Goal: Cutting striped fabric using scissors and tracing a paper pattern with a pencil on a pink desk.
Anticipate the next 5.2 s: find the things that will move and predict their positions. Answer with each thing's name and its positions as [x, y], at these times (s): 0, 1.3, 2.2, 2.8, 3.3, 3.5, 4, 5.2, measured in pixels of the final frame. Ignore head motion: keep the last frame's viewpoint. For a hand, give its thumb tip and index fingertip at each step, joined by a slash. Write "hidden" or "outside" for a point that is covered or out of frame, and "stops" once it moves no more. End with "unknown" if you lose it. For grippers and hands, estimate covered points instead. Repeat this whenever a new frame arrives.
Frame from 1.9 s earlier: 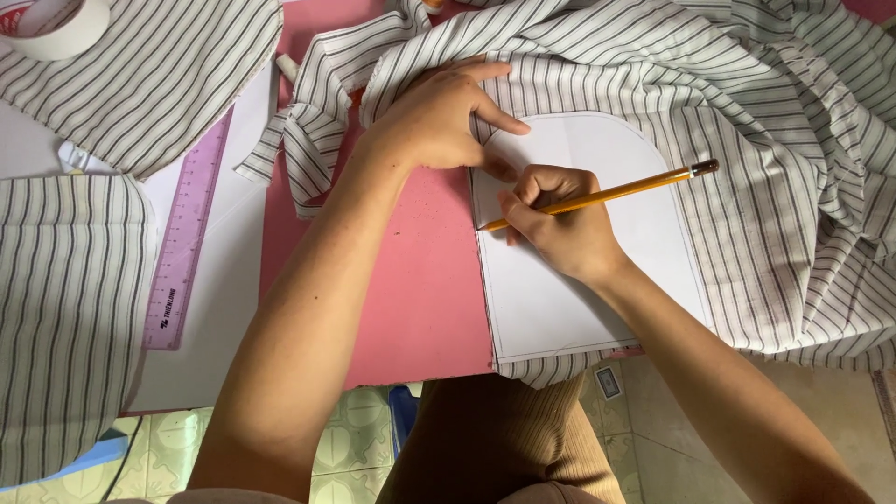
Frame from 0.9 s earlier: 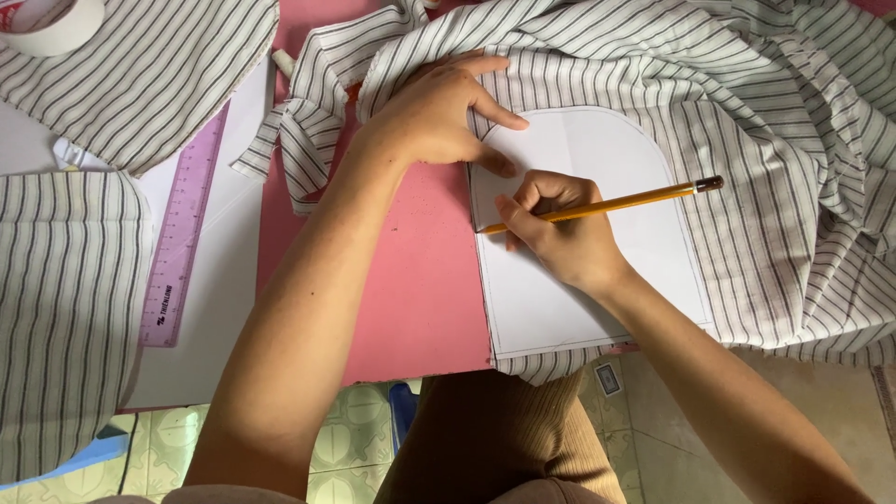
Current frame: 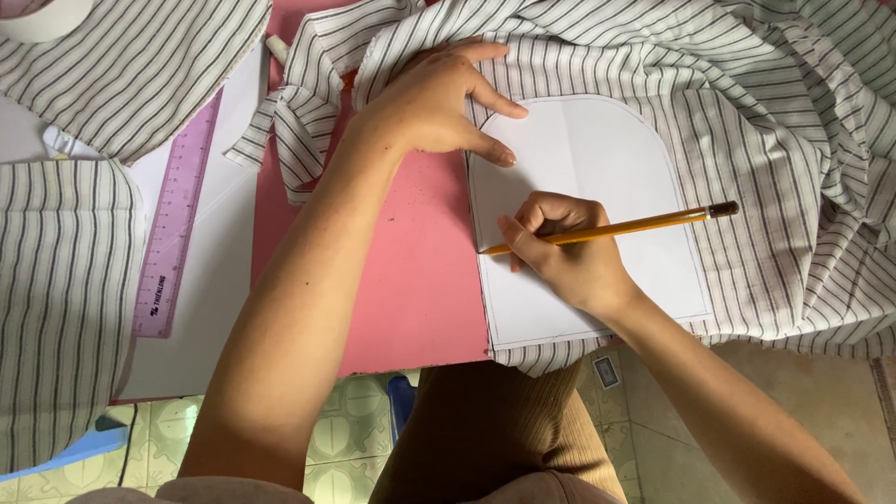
yellow pencil: [609, 230] [624, 291] [631, 311] [630, 312] [628, 317] [629, 315] [628, 310] [804, 279]
left hand: [509, 169]/[522, 113] [505, 168]/[523, 114] [507, 166]/[524, 114] [509, 167]/[523, 114] [507, 166]/[522, 116] [508, 167]/[521, 115] [507, 165]/[523, 114] [521, 377]/[561, 285]
right hand: [500, 221]/[527, 251] [511, 280]/[554, 310] [516, 310]/[566, 332] [514, 297]/[553, 328] [512, 315]/[560, 338] [512, 314]/[555, 341] [513, 317]/[569, 334] [659, 250]/[680, 285]

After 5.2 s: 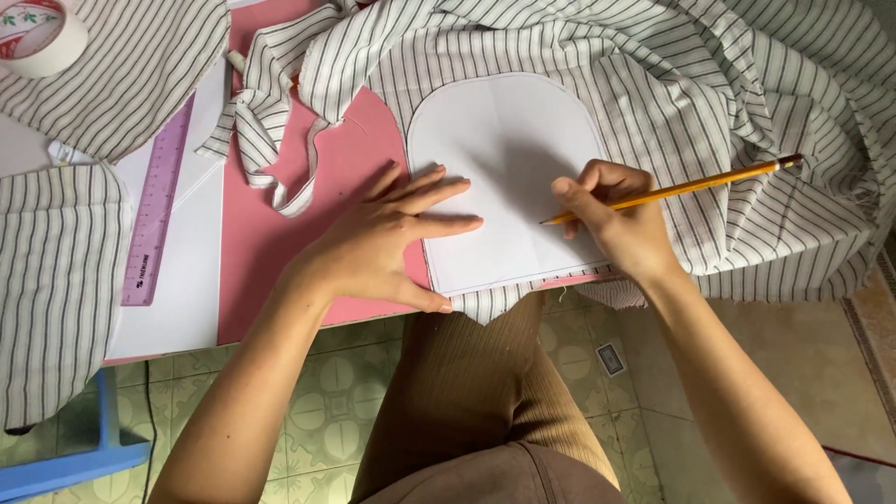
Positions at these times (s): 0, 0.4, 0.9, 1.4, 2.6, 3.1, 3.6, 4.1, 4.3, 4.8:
yellow pencil: [672, 190] [543, 250] [537, 266] [542, 259] [535, 261] [552, 248] [541, 252] [591, 238] [620, 234] [703, 221]
left hand: [450, 312]/[479, 228] [425, 287]/[443, 269] [438, 290]/[475, 230] [431, 300]/[474, 232] [417, 307]/[485, 224] [417, 309]/[489, 221] [419, 306]/[488, 219] [423, 309]/[471, 231] [425, 308]/[490, 225] [436, 286]/[496, 238]
right hand: [555, 185]/[577, 214] [439, 262]/[475, 288] [430, 279]/[467, 303] [437, 271]/[468, 300] [433, 281]/[464, 303] [456, 271]/[494, 292] [445, 278]/[476, 298] [498, 269]/[539, 278] [525, 265]/[568, 274] [585, 225]/[620, 253]

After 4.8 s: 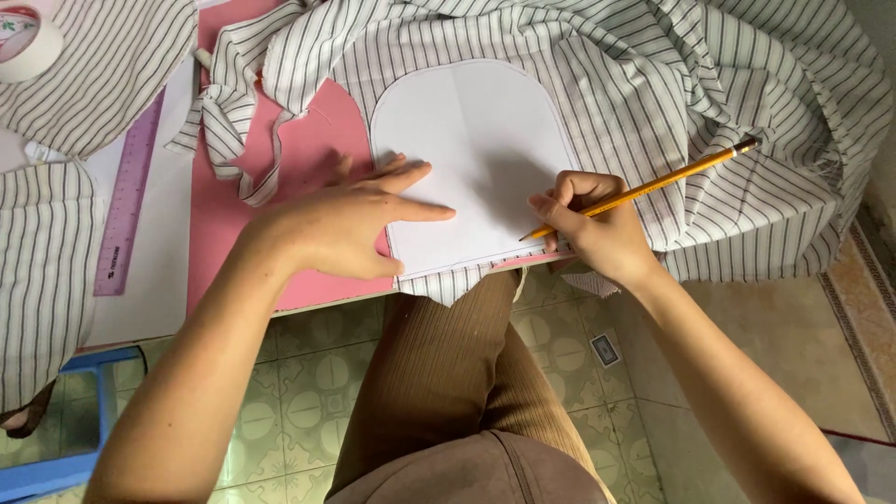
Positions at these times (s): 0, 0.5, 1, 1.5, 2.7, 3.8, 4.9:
yellow pencil: [640, 189] [545, 217] [500, 244] [511, 240] [530, 231] [679, 200] [766, 190]
white paper pattern: [473, 165] [473, 165] [473, 165] [473, 165] [473, 165] [473, 165] [480, 184]
left hand: [388, 265]/[449, 218] [429, 298]/[447, 258] [422, 293]/[415, 268] [420, 293]/[437, 256] [419, 293]/[445, 250] [425, 296]/[459, 234] [419, 148]/[383, 76]
right hand: [531, 201]/[565, 225] [439, 246]/[465, 252] [413, 265]/[444, 276] [431, 248]/[462, 267] [448, 244]/[482, 263] [570, 206]/[602, 232] [661, 145]/[649, 128]

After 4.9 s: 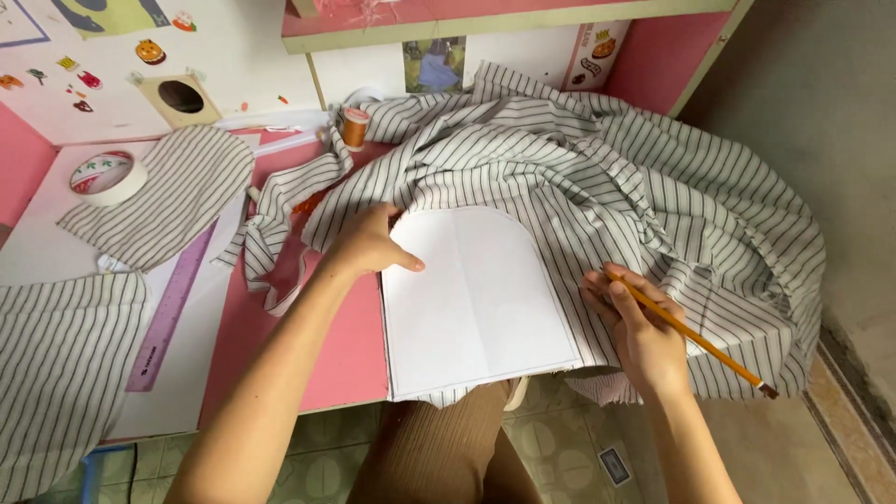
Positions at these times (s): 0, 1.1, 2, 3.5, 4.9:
yellow pencil: [686, 332] [623, 223] [304, 164] [319, 154] [319, 154]
white paper pattern: [472, 300] [187, 283] [172, 280] stops
orange-handled scissors: hidden [297, 204] hidden [190, 175] [662, 278]
striped fabric scrap strip: [273, 224] [273, 224] [275, 195] [301, 250] [301, 250]
left hand: [420, 270]/[395, 212] [158, 212]/[139, 184] [265, 210]/[251, 169] [209, 161]/[211, 158] [503, 393]/[518, 345]
right hand: [615, 281]/[606, 266] [595, 275]/[584, 320] [270, 173]/[299, 201] [268, 168]/[283, 206] [660, 268]/[624, 268]

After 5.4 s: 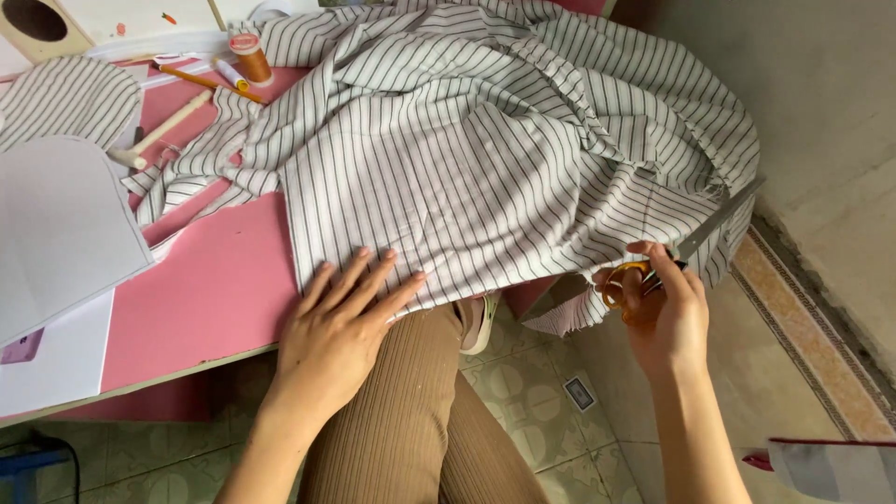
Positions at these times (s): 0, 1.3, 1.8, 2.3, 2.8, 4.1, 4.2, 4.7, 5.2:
orange-handled scissors: [672, 258] [627, 343] [582, 386] [573, 375] [564, 366] [566, 370] [565, 371] [562, 370] [562, 362]
large striped fabric: [511, 168] [521, 191] [518, 185] [518, 192] [518, 195] [519, 202] stops
left hand: [388, 316]/[421, 273] [508, 295]/[525, 309] [510, 283]/[515, 277] [527, 295]/[525, 292] [524, 295]/[523, 291] [522, 302]/[523, 296] stops
right hand: [655, 248]/[630, 256] [650, 348]/[601, 340] [598, 420]/[559, 398] [581, 402]/[546, 379] [558, 389]/[541, 371] [561, 396]/[542, 367] [560, 397]/[543, 370] [557, 398]/[540, 371] [560, 385]/[539, 364]

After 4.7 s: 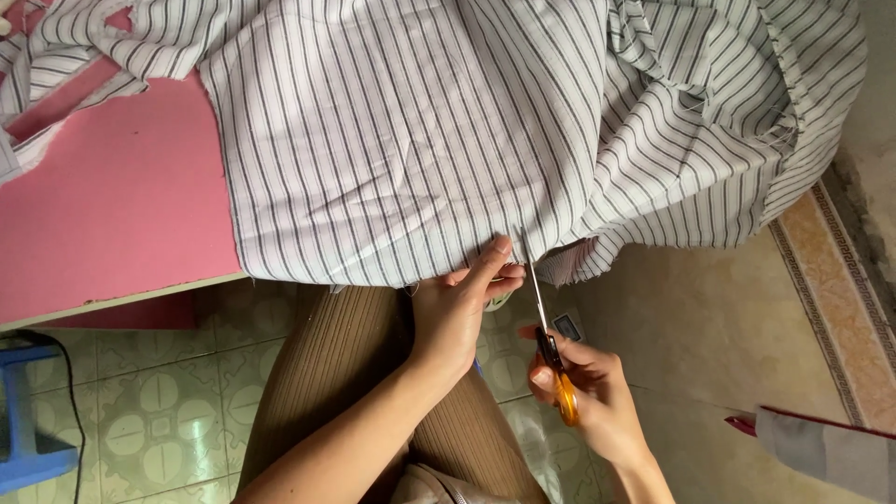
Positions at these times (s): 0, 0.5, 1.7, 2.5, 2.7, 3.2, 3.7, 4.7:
orange-handled scissors: [546, 339] [547, 332] [543, 328] [539, 310] [540, 310] [545, 312] [545, 313] [531, 282]
large striped fabric: [525, 123] [526, 124] [521, 126] [517, 127] [516, 126] [515, 123] [511, 123] [499, 121]
right hand: [535, 373]/[520, 335] [540, 362]/[520, 329] [532, 358]/[517, 324] [531, 339]/[526, 346] [533, 342]/[512, 318] [538, 345]/[513, 311] [538, 346]/[517, 311] [522, 310]/[527, 335]

